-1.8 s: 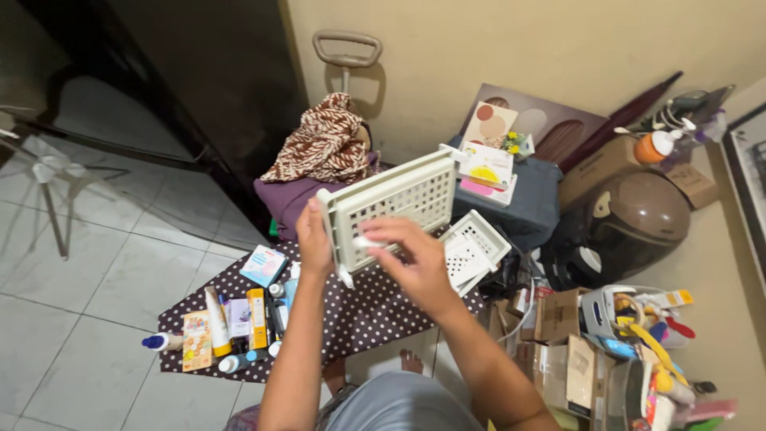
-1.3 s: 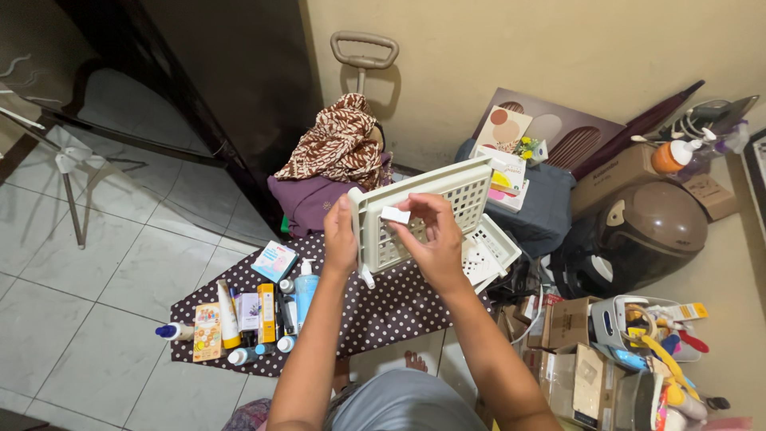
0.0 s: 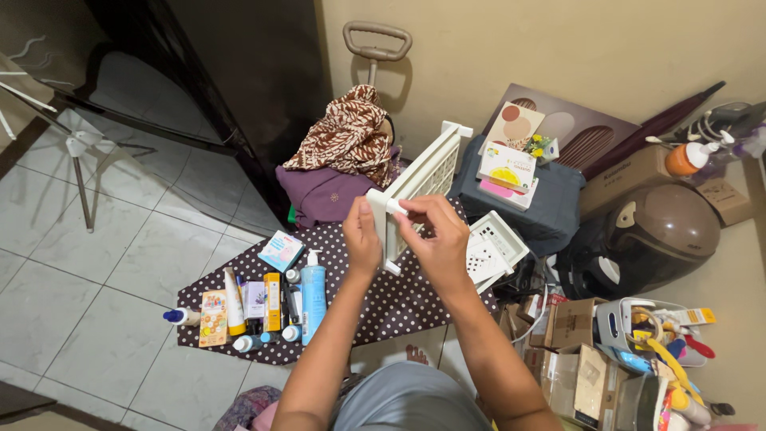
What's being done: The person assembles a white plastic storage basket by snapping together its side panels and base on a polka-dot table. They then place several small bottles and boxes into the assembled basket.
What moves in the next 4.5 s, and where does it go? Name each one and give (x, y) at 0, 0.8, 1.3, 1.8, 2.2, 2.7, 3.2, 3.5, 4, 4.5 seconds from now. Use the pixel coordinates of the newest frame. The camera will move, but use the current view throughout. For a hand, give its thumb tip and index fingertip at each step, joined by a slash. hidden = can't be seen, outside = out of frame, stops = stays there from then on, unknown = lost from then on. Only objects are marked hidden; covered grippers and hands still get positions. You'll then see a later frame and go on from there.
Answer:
white perforated base tray: (419, 186) (437, 207) (436, 205) (390, 207) (395, 231) (385, 251) (385, 241) (394, 237) (396, 235) (409, 216)
small white plastic foot peg: (394, 207) (405, 225) (395, 214) (310, 198) (329, 237) hidden hidden hidden hidden hidden
small white plastic foot peg: hidden hidden hidden hidden hidden hidden (491, 241) (492, 229) (477, 216) (483, 200)
left hand: (364, 204)/(381, 206) (419, 251)/(394, 203) (400, 229)/(386, 191) (303, 202)/(319, 185) (409, 209)/(384, 195) (384, 226)/(352, 235) (378, 215)/(351, 219) (380, 211)/(352, 213) (380, 209)/(358, 214) (391, 220)/(363, 221)
right hand: (398, 215)/(403, 203) (408, 246)/(408, 205) (420, 228)/(414, 185) (455, 217)/(459, 192) (448, 236)/(449, 210) (477, 270)/(474, 259) (495, 245)/(491, 235) (495, 238)/(502, 229) (477, 226)/(486, 213) (477, 203)/(493, 201)

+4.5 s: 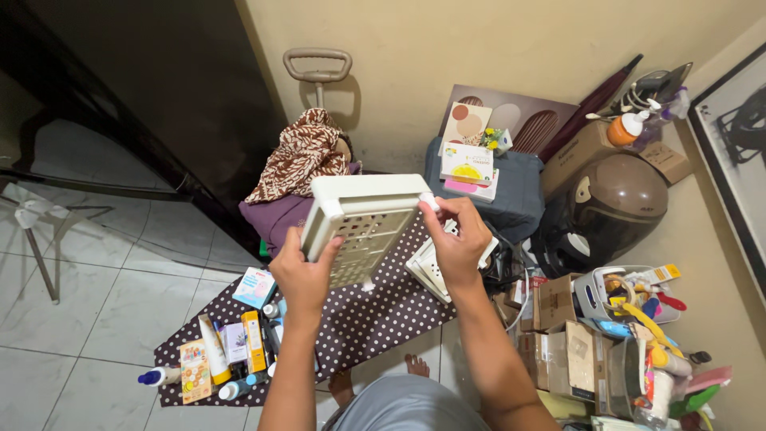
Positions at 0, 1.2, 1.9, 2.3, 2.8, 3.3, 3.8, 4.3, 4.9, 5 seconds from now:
white perforated base tray: (363, 227) (345, 221) (355, 285) stops
white slotted side panel: (436, 267) (436, 267) (436, 267) (435, 260) (433, 262) (419, 276) (408, 270) (405, 258) stops
left hand: (340, 236)/(312, 241) (361, 256)/(364, 250) (352, 320)/(357, 311) (354, 323)/(357, 314) (351, 316)/(351, 310) (405, 277)/(403, 268) (394, 288)/(393, 278) (350, 329)/(354, 303) stops
right hand: (423, 205)/(438, 201) (430, 209)/(408, 209) (398, 287)/(399, 268) (449, 260)/(447, 249) (459, 261)/(464, 248) (419, 308)/(428, 291) (415, 275)/(423, 251) (415, 262)/(417, 239) stops

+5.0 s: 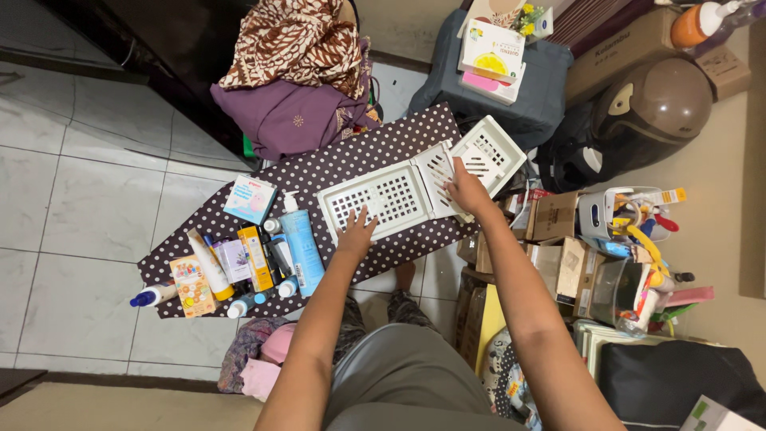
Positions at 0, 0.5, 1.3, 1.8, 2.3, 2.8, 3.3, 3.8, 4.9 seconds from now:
white slotted side panel: (474, 168) (474, 168) (474, 168) (474, 168) (474, 168) (474, 168) (472, 179) (485, 176) (389, 201)
left hand: (371, 245)/(377, 220) (371, 245)/(377, 220) (372, 245)/(377, 220) (373, 244)/(377, 219) (368, 242)/(376, 220) (368, 241)/(377, 221) (369, 254)/(370, 237) (369, 254)/(370, 238) (354, 181)/(386, 182)
right hand: (447, 184)/(452, 161) (443, 184)/(448, 162) (437, 187)/(437, 171) (431, 186)/(435, 170) (426, 166)/(431, 164) (461, 178)/(464, 170) (475, 189)/(504, 170) (488, 195)/(518, 174) (419, 207)/(421, 204)

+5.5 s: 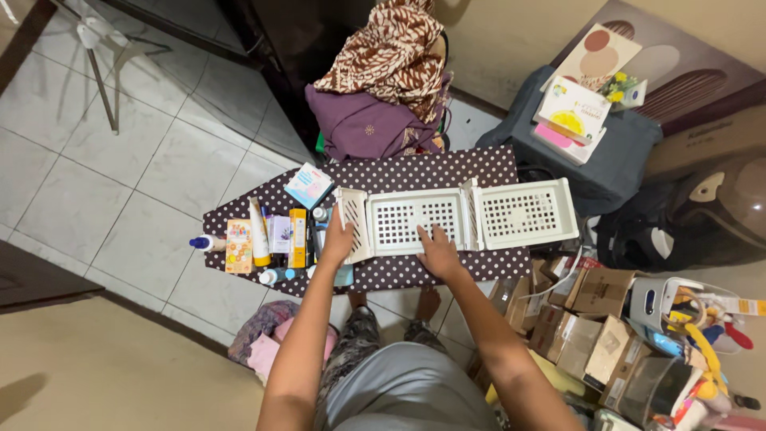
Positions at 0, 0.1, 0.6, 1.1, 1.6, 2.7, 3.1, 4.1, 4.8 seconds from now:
white slotted side panel: (353, 224) (353, 221) (353, 221) (361, 218) (355, 217) (374, 224) (386, 204) (354, 228) (352, 226)
left hand: (350, 223)/(343, 199) (351, 223)/(344, 200) (352, 219)/(344, 194) (356, 218)/(353, 194) (353, 220)/(346, 199) (367, 233)/(382, 226) (352, 232)/(357, 213) (350, 230)/(349, 220) (350, 227)/(348, 214)
right hand: (419, 254)/(420, 225) (417, 255)/(419, 227) (417, 257)/(416, 229) (419, 257)/(415, 229) (418, 256)/(415, 229) (413, 218)/(398, 203) (415, 222)/(409, 202) (407, 255)/(406, 229) (415, 266)/(411, 239)

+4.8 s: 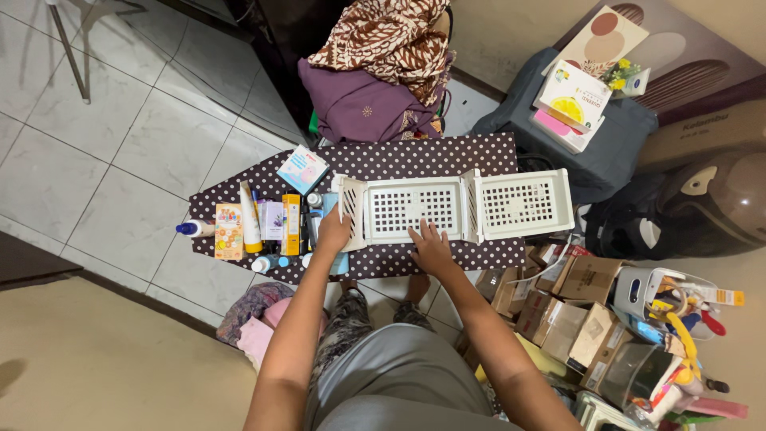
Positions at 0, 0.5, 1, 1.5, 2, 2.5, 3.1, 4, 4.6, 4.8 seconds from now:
white slotted side panel: (349, 213) (357, 207) (368, 207) (359, 209) (360, 207) (372, 205) (365, 205) (376, 207) (386, 207) (390, 208)
left hand: (348, 215)/(346, 201) (356, 211)/(351, 199) (361, 214)/(361, 198) (356, 215)/(348, 199) (360, 214)/(355, 203) (369, 211)/(365, 200) (373, 206)/(366, 196) (380, 202)/(359, 198) (368, 209)/(369, 202) (374, 213)/(374, 204)
right hand: (413, 256)/(410, 228) (413, 256)/(410, 228) (413, 257)/(410, 228) (389, 262)/(376, 242) (392, 257)/(373, 242) (392, 252)/(382, 229) (376, 230)/(370, 205) (392, 237)/(390, 214) (415, 233)/(407, 212) (417, 231)/(407, 213)

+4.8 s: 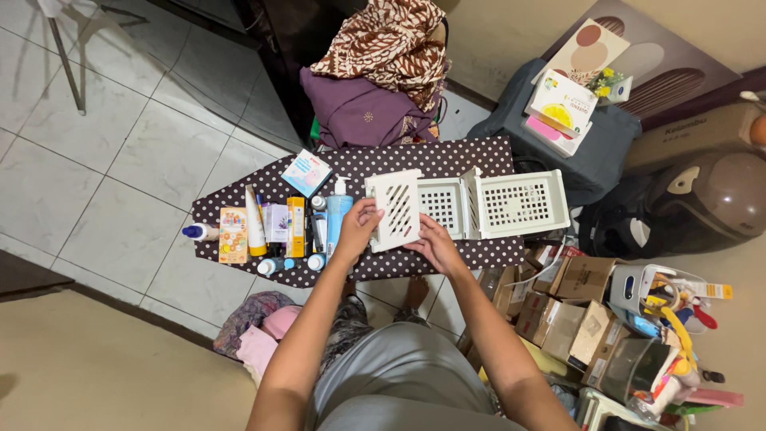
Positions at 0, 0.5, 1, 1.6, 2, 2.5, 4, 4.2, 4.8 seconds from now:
white slotted side panel: (395, 210) (380, 214) (409, 235) (408, 229) (405, 209) (401, 207) (384, 205) (380, 205) (377, 209)
left hand: (381, 214)/(380, 205) (374, 214)/(369, 210) (362, 244)/(371, 249) (388, 219)/(390, 216) (382, 210)/(380, 205) (386, 218)/(380, 198) (382, 219)/(381, 200) (379, 219)/(381, 203) (387, 206)/(371, 182)
right hand: (422, 232)/(412, 214) (419, 227)/(414, 208) (416, 217)/(409, 212) (416, 200)/(407, 193) (406, 206)/(413, 187) (403, 203)/(417, 185) (382, 203)/(391, 189) (378, 206)/(387, 193) (490, 189)/(499, 177)

